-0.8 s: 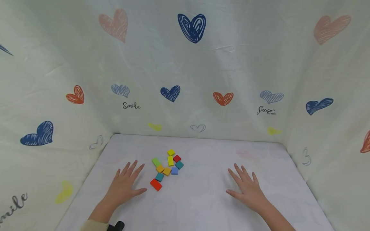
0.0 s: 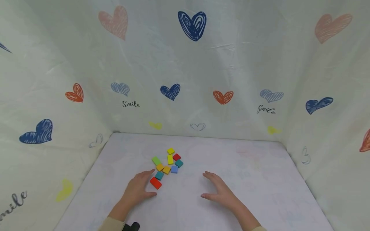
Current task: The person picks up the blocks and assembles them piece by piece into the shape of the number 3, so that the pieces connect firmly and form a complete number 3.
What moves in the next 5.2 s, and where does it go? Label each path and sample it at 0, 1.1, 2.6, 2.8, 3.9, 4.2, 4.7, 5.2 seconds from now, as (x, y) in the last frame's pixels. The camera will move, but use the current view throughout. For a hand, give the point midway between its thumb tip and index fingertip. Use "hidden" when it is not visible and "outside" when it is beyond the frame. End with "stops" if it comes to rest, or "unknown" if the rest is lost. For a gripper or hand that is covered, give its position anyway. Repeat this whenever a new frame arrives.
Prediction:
red rectangular block: (156, 184) (156, 183) (163, 184) (170, 181) (197, 178) (201, 179) (204, 179) (205, 179)
left hand: (153, 185) (153, 187) (159, 187) (166, 184) (193, 181) (197, 182) (201, 181) (201, 182)
right hand: (201, 186) (179, 189) (184, 185) (189, 181) (210, 178) (213, 179) stops

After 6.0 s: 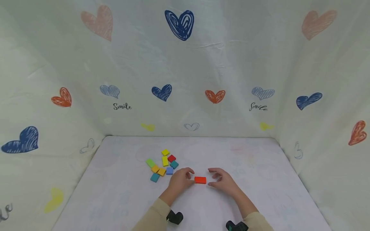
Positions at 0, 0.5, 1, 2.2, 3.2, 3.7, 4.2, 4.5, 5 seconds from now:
orange square block: (162, 172) (162, 172) (162, 172) (162, 172) (162, 171) (166, 170) (179, 168) (189, 167) (202, 169)
left hand: (193, 181) (180, 179) (165, 181) (149, 181) (151, 181) (156, 178) (168, 178) (176, 179) (187, 181)
right hand: (206, 178) (193, 172) (177, 174) (159, 174) (159, 174) (163, 173) (176, 171) (186, 169) (201, 171)

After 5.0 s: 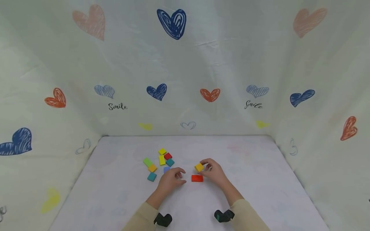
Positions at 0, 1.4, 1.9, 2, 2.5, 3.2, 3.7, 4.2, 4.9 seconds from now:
orange square block: (199, 167) (208, 177) stops
left hand: (183, 180) (191, 182) (191, 182) (191, 182) (191, 181) (191, 181) (191, 181) (191, 180) (187, 179)
right hand: (197, 169) (207, 179) (207, 179) (207, 179) (206, 179) (207, 178) (208, 179) (208, 179) (205, 175)

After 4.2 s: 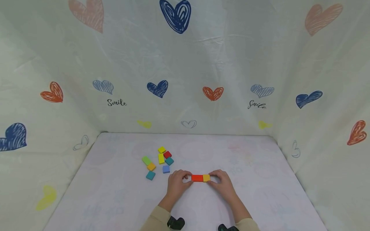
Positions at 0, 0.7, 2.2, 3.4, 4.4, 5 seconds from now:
light blue square block: (166, 169) (166, 169) (166, 170) (177, 166) (200, 163) (209, 163)
left hand: (191, 181) (186, 179) (151, 175) (161, 176) (183, 175) (189, 177)
right hand: (207, 180) (206, 175) (163, 172) (174, 169) (196, 165) (208, 166)

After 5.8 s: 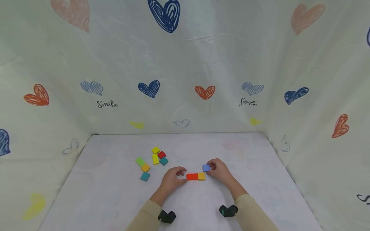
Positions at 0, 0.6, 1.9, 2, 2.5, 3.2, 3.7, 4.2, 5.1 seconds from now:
left hand: (185, 178) (185, 178) (185, 179) (185, 179) (185, 179) (181, 175) (167, 172) (154, 170) (146, 170)
right hand: (206, 170) (206, 170) (206, 171) (206, 171) (206, 171) (204, 168) (185, 165) (170, 165) (160, 164)

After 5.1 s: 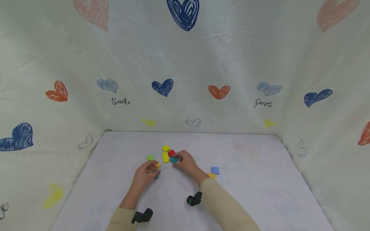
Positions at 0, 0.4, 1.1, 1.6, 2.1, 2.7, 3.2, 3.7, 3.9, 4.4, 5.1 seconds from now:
teal square block: (174, 160) (174, 160) (174, 160) (178, 163) (188, 164) (205, 167) (215, 173) (220, 180) (220, 181) (219, 183) (219, 184)
left hand: (157, 169) (157, 169) (159, 169) (164, 169) (177, 170) (190, 174) (193, 175) (194, 177) stops
right hand: (171, 162) (171, 162) (171, 163) (176, 165) (187, 167) (204, 171) (214, 176) (219, 183) (220, 185) (219, 188) (217, 189)

